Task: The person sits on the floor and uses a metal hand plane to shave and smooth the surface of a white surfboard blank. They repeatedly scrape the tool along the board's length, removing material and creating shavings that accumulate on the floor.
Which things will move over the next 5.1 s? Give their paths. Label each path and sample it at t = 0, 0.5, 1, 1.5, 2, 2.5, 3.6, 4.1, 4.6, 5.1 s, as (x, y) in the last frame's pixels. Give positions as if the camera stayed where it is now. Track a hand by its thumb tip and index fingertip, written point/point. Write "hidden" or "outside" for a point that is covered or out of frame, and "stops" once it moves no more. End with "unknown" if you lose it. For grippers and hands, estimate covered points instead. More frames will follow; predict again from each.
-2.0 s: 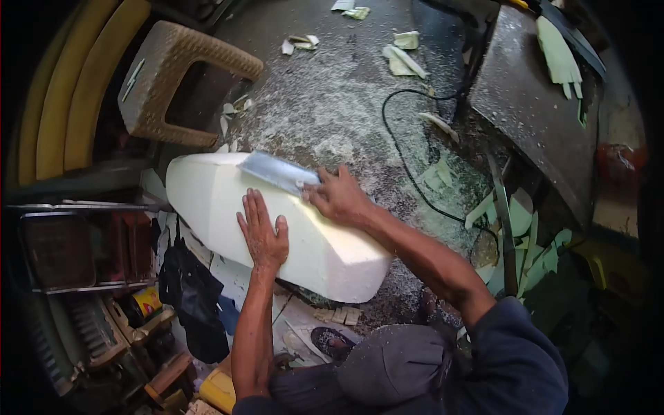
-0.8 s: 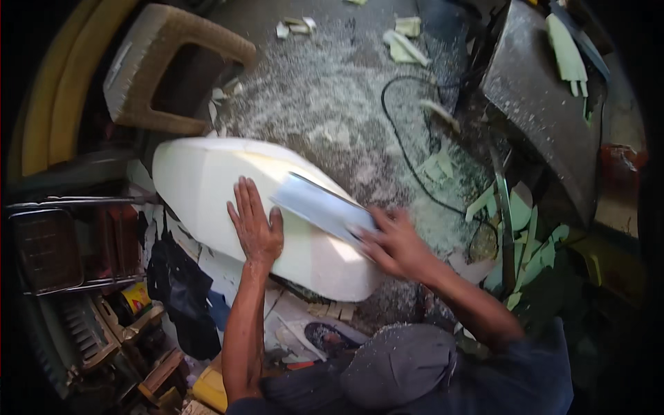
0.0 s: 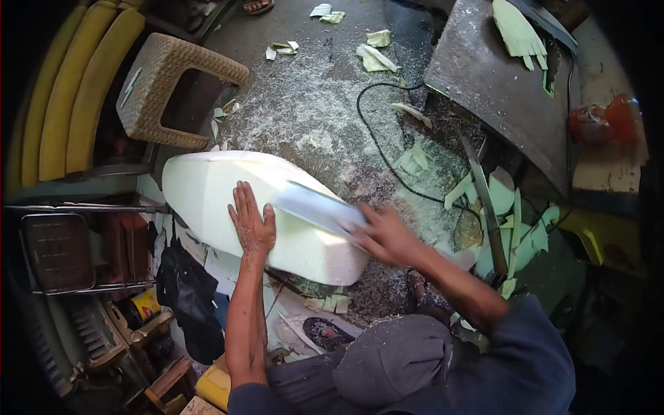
white foam seat with black plastic base: (266, 214) (277, 221) (277, 221) (273, 204) (262, 206) (318, 219) (295, 314) (293, 316) (290, 318) (297, 317)
flat metal rasp: (327, 213) (409, 192) (420, 212) (334, 269) (407, 131) (400, 125) (309, 202) (304, 268) (284, 268) (334, 163)
left hand: (266, 206)/(244, 184) (380, 329)/(383, 310) (366, 265)/(355, 244) (201, 224)/(214, 225) (225, 250)/(253, 233) (364, 300)/(357, 284) (298, 408)/(310, 382) (301, 410)/(311, 387) (302, 406)/(313, 382) (308, 407)/(318, 383)
right hand: (356, 240)/(348, 224) (430, 246)/(435, 204) (425, 252)/(433, 225) (378, 301)/(359, 273) (416, 178)/(417, 149) (406, 176)/(414, 146) (372, 226)/(326, 227) (369, 223)/(326, 225) (363, 236)/(319, 236) (377, 206)/(336, 191)

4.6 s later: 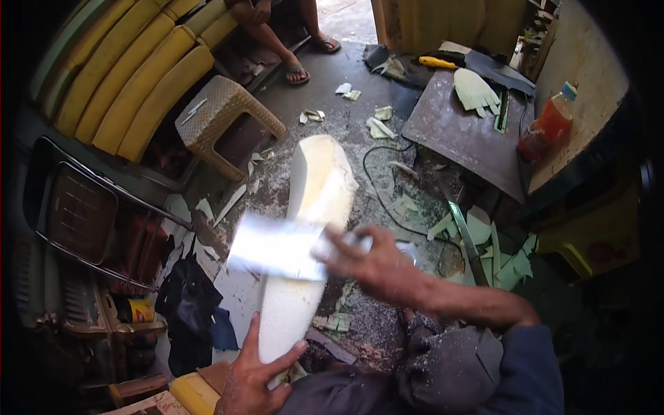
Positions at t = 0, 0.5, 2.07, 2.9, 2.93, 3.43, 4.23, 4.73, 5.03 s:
white foam seat with black plastic base: (306, 249) (311, 249) (306, 247) (297, 254) (296, 252) (294, 253) (290, 254) (282, 258) (276, 256)
flat metal rasp: (301, 250) (347, 183) (303, 260) (298, 268) (296, 290) (337, 181) (315, 202) (318, 185) (288, 203)
left hand: (287, 383)/(306, 344) (293, 386)/(310, 348) (286, 382)/(296, 348) (285, 382)/(292, 350) (285, 382)/(292, 350) (284, 383)/(295, 347) (284, 377)/(290, 349) (251, 380)/(250, 343) (268, 331)/(241, 289)
right hand: (362, 235)/(331, 226) (374, 218)/(346, 202) (372, 197)/(342, 187) (363, 209)/(337, 201) (362, 211)/(335, 205) (381, 202)/(353, 192) (357, 232)/(316, 231) (365, 199)/(334, 187) (331, 227)/(301, 210)

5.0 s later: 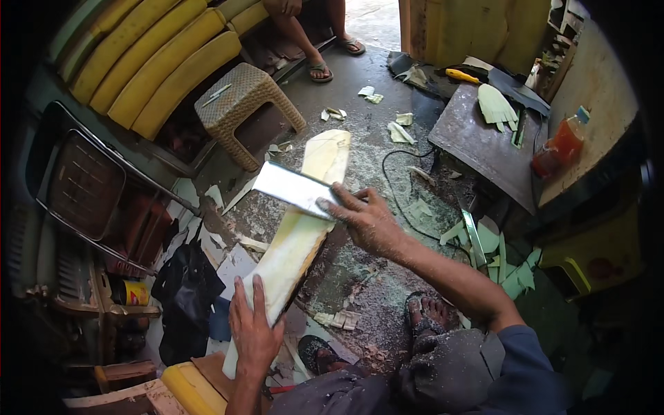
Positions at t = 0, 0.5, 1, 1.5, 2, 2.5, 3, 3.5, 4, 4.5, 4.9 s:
white foam seat with black plastic base: (293, 247) (304, 282) (313, 286) (307, 279) (315, 277) (311, 277) (299, 281) (302, 279) (306, 283) (310, 283) (312, 279)
flat metal rasp: (309, 195) (357, 199) (332, 238) (341, 208) (379, 185) (346, 207) (320, 225) (354, 182) (331, 199) (322, 276) (357, 208)
left hand: (275, 325)/(253, 279) (275, 366)/(266, 329) (279, 374)/(277, 329) (276, 375)/(274, 331) (278, 373)/(276, 330) (272, 364)/(274, 326) (267, 364)/(266, 330) (268, 362)/(265, 330) (279, 361)/(266, 322) (287, 363)/(270, 321) (285, 361)/(269, 319)
right hand: (349, 224)/(322, 203) (386, 222)/(363, 213) (379, 234)/(357, 231) (375, 232)/(349, 230) (392, 212)/(371, 206) (380, 226)/(360, 219) (369, 225)/(347, 217) (375, 214)/(353, 201) (361, 222)/(333, 210) (373, 256)/(345, 254) (394, 238)/(374, 226)

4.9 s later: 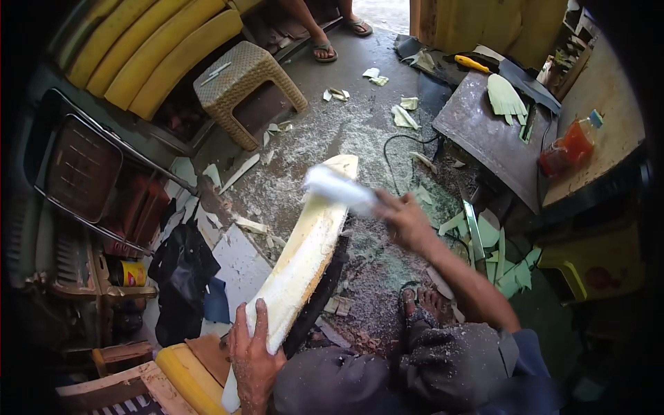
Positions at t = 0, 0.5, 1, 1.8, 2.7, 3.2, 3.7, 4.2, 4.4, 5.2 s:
white foam seat with black plastic base: (303, 265) (312, 259) (310, 247) (307, 282) stops
flat metal rasp: (351, 193) (426, 186) (426, 186) (368, 169) (336, 208) (328, 209) (330, 208) stops
left hand: (274, 347)/(258, 304) (274, 345)/(264, 300) (278, 331)/(270, 283) (253, 343)/(238, 303) (254, 293)/(244, 276) (278, 219)/(275, 212) (257, 233)/(255, 232) (275, 228)/(270, 223) (277, 225)/(272, 226) (271, 227)/(271, 226)
right hand: (390, 224)/(370, 212) (366, 169)/(360, 186) (342, 248)/(344, 257) (376, 221)/(375, 196) (348, 239)/(354, 218) (341, 246)/(345, 223) stops

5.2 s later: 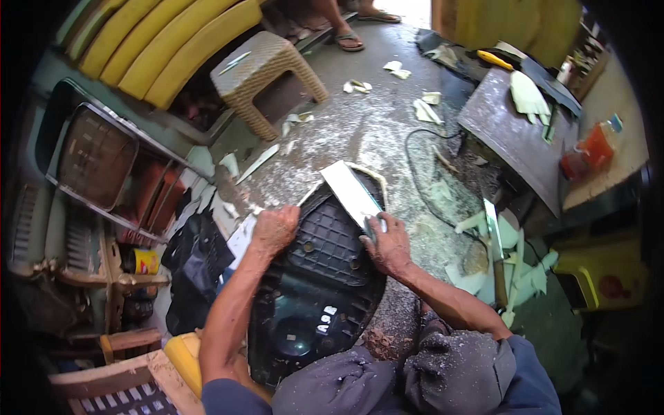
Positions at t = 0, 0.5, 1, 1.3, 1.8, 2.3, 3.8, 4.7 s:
white foam seat with black plastic base: (320, 275) (318, 276) (321, 277) (325, 276) (328, 275) (328, 280) (315, 248) (322, 258)
flat metal rasp: (355, 199) (350, 201) (356, 200) (360, 198) (362, 201) (365, 202) (370, 143) (348, 205)
left hand: (289, 219)/(288, 218) (264, 231)/(267, 223) (287, 219)/(284, 220) (300, 207)/(287, 217) (296, 219)/(288, 220) (315, 211)/(303, 213) (301, 305)/(305, 247) (314, 301)/(326, 248)
right hand: (364, 240)/(369, 218) (360, 241)/(365, 218) (367, 240)/(372, 217) (371, 240)/(375, 216) (372, 243)/(378, 220) (376, 244)/(382, 219) (401, 191)/(392, 163) (404, 210)/(376, 194)

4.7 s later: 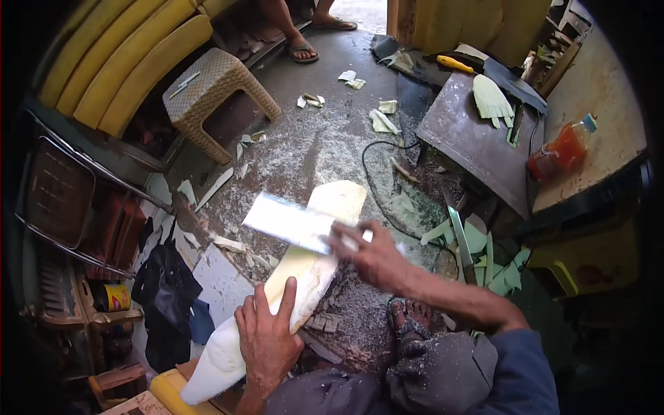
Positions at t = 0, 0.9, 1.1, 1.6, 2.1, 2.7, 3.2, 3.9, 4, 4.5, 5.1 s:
white foam seat with black plastic base: (290, 288) (295, 288) (288, 291) (296, 289) (301, 289) (297, 290) (298, 291) (293, 290) (296, 288) (256, 260) (297, 256)
flat metal rasp: (313, 229) (326, 214) (317, 228) (344, 183) (357, 170) (346, 171) (343, 182) (338, 178) (326, 205) (381, 168) (396, 221)
left hand: (288, 331)/(294, 279) (290, 333)/(305, 283) (288, 335)/(303, 286) (288, 329)/(307, 281) (291, 336)/(311, 292) (289, 337)/(310, 292) (289, 339)/(310, 294) (286, 338)/(306, 293) (285, 338)/(304, 295) (251, 318)/(247, 275) (264, 255)/(244, 242)
right hand: (371, 229)/(341, 216) (374, 233)/(350, 215) (365, 243)/(338, 230) (366, 228)/(346, 202) (366, 211)/(360, 188) (358, 213)/(350, 196) (380, 212)/(362, 192) (372, 216)/(353, 196) (369, 224)/(345, 205) (398, 212)/(394, 187) (393, 254)/(402, 235)

